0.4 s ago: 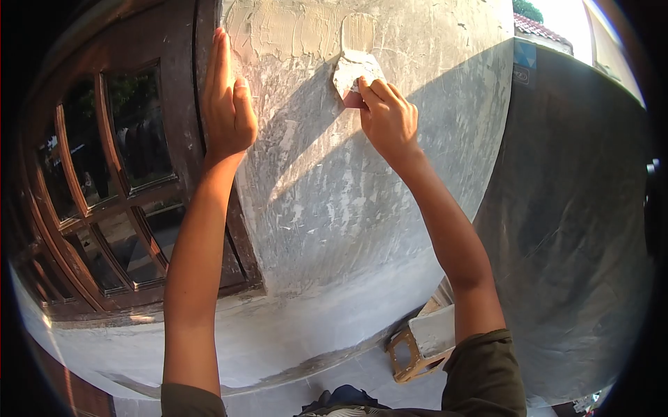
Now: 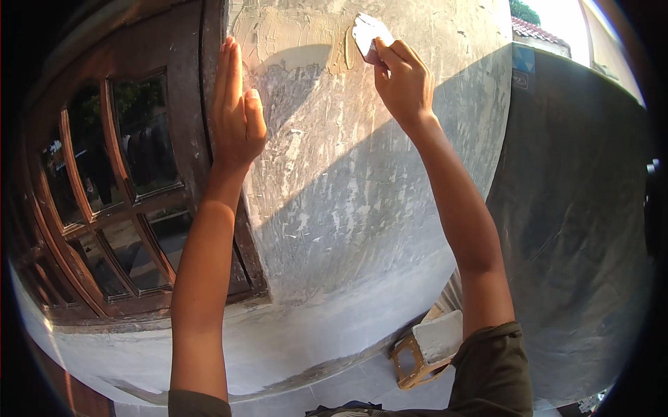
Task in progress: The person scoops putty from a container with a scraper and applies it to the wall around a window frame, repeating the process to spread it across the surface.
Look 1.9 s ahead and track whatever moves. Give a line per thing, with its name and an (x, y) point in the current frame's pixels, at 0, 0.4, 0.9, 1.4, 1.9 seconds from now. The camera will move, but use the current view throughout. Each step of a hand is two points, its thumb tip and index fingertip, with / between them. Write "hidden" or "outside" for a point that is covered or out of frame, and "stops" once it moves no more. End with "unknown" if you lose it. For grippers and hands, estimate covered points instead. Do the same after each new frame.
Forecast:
putty-covered scraper: (373, 40) (357, 63) (369, 50) (358, 75) (369, 43)
right hand: (377, 61)/(372, 43) (366, 89)/(361, 67) (374, 73)/(371, 56) (368, 101)/(362, 79) (378, 66)/(372, 46)

